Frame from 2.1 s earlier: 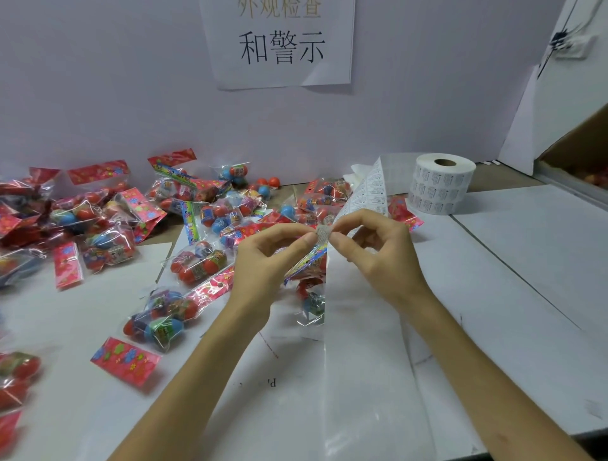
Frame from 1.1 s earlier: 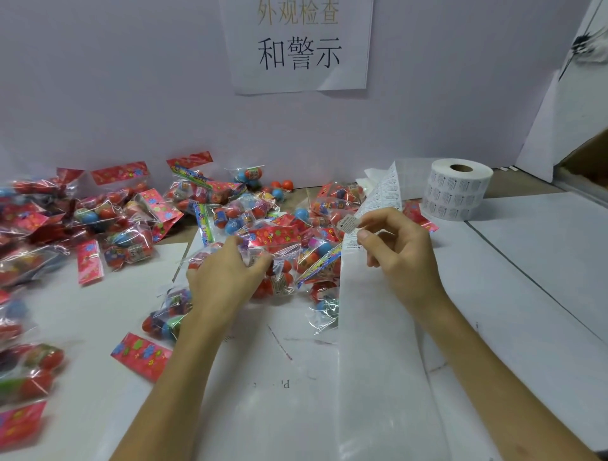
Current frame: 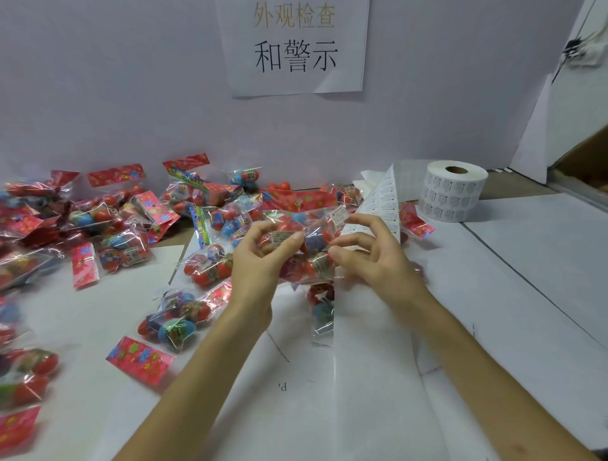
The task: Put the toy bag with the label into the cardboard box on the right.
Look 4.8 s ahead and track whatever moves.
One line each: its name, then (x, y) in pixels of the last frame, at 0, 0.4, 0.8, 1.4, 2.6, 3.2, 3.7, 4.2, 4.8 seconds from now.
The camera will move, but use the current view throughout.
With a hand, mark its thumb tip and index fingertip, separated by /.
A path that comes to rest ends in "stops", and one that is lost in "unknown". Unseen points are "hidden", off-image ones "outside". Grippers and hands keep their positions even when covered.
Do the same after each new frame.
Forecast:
toy bag with red header card: (304, 236) (308, 236) (312, 231) (287, 228) (287, 226) (278, 224) (268, 220) (296, 229) (302, 230)
small white label sticker: (339, 216) (337, 214) (345, 203) (337, 224) (323, 237) (316, 237) (307, 235) (333, 243) (336, 251)
left hand: (304, 236)/(289, 226) (314, 238)/(299, 231) (329, 245)/(330, 246) (310, 242)/(314, 234) (317, 246)/(311, 235) (308, 244)/(299, 234) (298, 237)/(290, 229) (334, 254)/(320, 234) (332, 259)/(325, 243)
right hand: (329, 253)/(341, 220) (323, 266)/(339, 217) (329, 260)/(348, 209) (366, 223)/(342, 232) (348, 237)/(330, 244) (345, 241)/(322, 244) (342, 249)/(319, 245) (337, 240)/(350, 241) (340, 239)/(352, 245)

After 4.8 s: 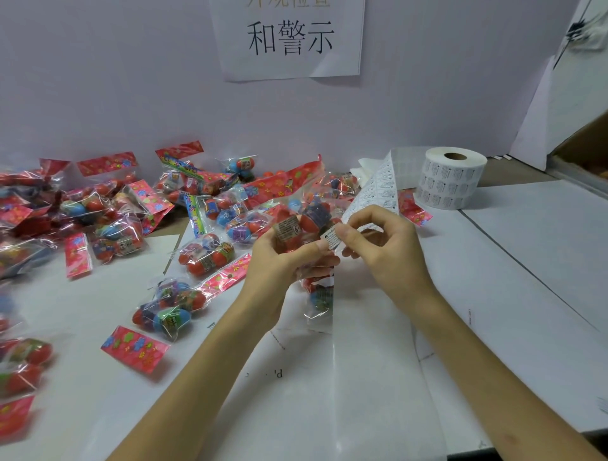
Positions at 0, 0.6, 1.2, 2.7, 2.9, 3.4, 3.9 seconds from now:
toy bag with red header card: (297, 217) (306, 220) (306, 222) (303, 225) (303, 223) (312, 233) (311, 228)
small white label sticker: (332, 238) (338, 245) (338, 246) (329, 244) (330, 240) (331, 258) (340, 256)
left hand: (327, 246)/(321, 230) (337, 245)/(328, 230) (332, 249)/(330, 234) (333, 261)/(327, 246) (335, 251)/(331, 238) (324, 253)/(326, 246) (334, 252)/(333, 239)
right hand: (336, 226)/(348, 232) (331, 233)/(340, 228) (339, 231)/(342, 236) (337, 244)/(333, 232) (338, 240)/(333, 228) (333, 240)/(332, 242) (338, 235)/(336, 236)

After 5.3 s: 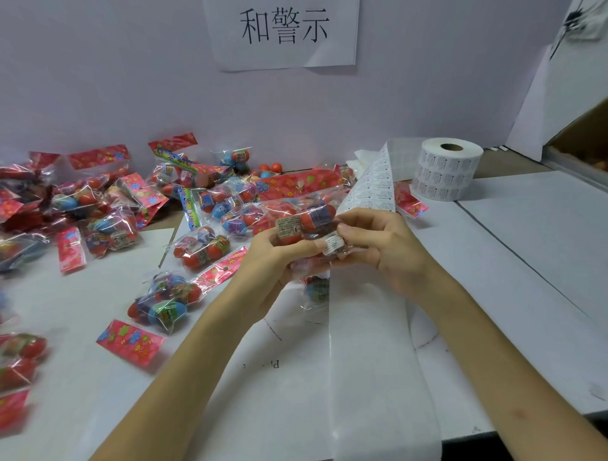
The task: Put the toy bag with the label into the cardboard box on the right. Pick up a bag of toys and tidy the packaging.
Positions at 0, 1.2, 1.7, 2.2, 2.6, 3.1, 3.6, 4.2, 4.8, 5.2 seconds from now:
toy bag with red header card: (306, 219) (337, 252) hidden hidden hidden hidden hidden hidden hidden hidden
toy bag with blue header card: hidden hidden (319, 233) (319, 233) (308, 244) (296, 240) (293, 233) (312, 231) (309, 235) (306, 246)
small white label sticker: (333, 243) (318, 279) hidden hidden hidden hidden hidden hidden hidden hidden
left hand: (329, 247)/(327, 229) (329, 223)/(325, 219) unknown
right hand: (336, 229)/(328, 224) (349, 229)/(343, 220) unknown

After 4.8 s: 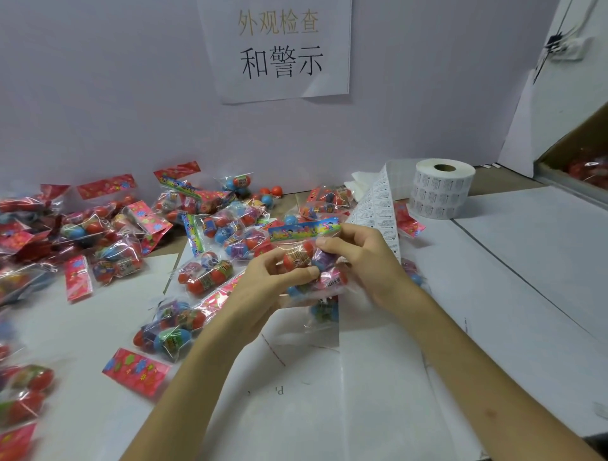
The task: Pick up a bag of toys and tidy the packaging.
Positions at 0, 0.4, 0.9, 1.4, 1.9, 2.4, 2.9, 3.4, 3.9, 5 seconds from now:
toy bag with blue header card: (310, 259) (307, 270) (279, 263) (260, 278) (250, 283) stops
small white label sticker: hidden hidden hidden hidden hidden (350, 250) (356, 256) (354, 255) (355, 252) (367, 215)
white label backing strip: (372, 314) (372, 314) (372, 314) (373, 301) (357, 303) (332, 304) (336, 306) (340, 306) (339, 306) (421, 285)
left hand: (316, 268)/(314, 257) (298, 256)/(304, 257) (263, 242)/(267, 241) (262, 255)/(236, 227) (349, 278)/(348, 265) (337, 283)/(325, 242) (334, 280)/(330, 238) (336, 279)/(336, 235) (339, 278)/(338, 234) (339, 267)/(356, 273)
right hand: (319, 240)/(317, 244) (315, 256)/(310, 241) (377, 208)/(375, 201) (386, 226)/(389, 205) (363, 220)/(371, 201) (331, 262)/(346, 247) (334, 267)/(344, 251) (340, 262)/(348, 257) (346, 255)/(349, 251) (364, 236)/(367, 190)

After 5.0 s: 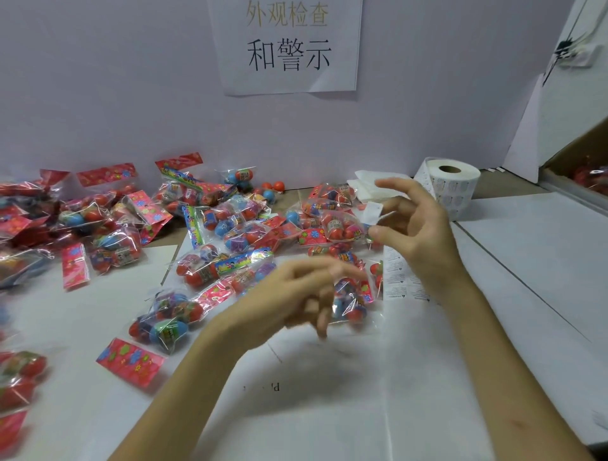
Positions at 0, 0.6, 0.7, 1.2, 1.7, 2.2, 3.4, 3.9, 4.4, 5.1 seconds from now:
toy bag with blue header card: (249, 271) (249, 271) (249, 271) (249, 271) (249, 271) (249, 271) (264, 297) (272, 247) (297, 234) (269, 234)
small white label sticker: (371, 213) (322, 256) (315, 245) (315, 240) (323, 255) (317, 238) (318, 228) (318, 217) (335, 204) (304, 234)
left hand: (341, 264)/(358, 271) (311, 246)/(311, 247) (302, 239)/(304, 238) (297, 236)/(306, 236) (321, 263)/(325, 258) (307, 247)/(312, 239) (277, 267)/(268, 276) (267, 225)/(268, 230) (302, 230)/(271, 212) (284, 227)/(293, 224)
right hand: (367, 234)/(372, 188) (333, 269)/(317, 221) (322, 262)/(319, 229) (321, 244)/(327, 239) (324, 263)/(332, 266) (321, 241)/(321, 239) (323, 245)/(322, 231) (309, 249)/(321, 221) (322, 241)/(331, 213) (332, 232)/(308, 240)

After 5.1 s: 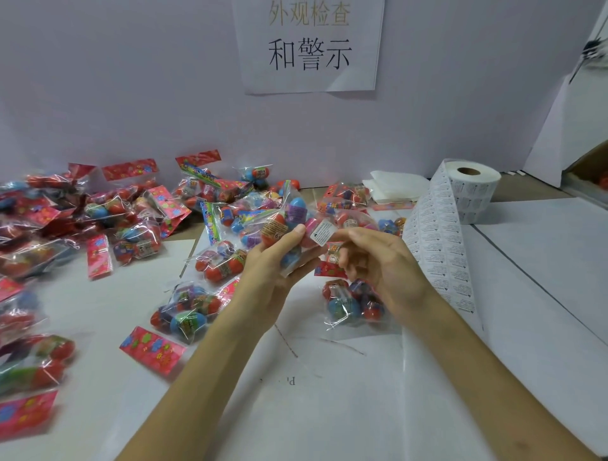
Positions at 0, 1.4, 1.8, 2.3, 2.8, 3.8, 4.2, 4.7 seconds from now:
toy bag with blue header card: (290, 231) (274, 233) (281, 227) (284, 224) (274, 219) (318, 237) (316, 237) (324, 241)
small white label sticker: (322, 232) (307, 254) (315, 229) (319, 229) (311, 227) (338, 250) (336, 247) (338, 255)
left hand: (303, 224)/(311, 222) (291, 229)/(303, 223) (300, 226)/(318, 222) (313, 235)/(316, 224) (306, 232)/(302, 224) (331, 251)/(332, 241) (326, 250)/(332, 243) (340, 256)/(339, 245)
right hand: (349, 231)/(327, 238) (334, 249)/(317, 265) (345, 233)/(315, 235) (345, 232)/(316, 234) (341, 235)/(313, 233) (342, 232)/(337, 240) (333, 243)/(335, 235) (338, 241)/(340, 245)

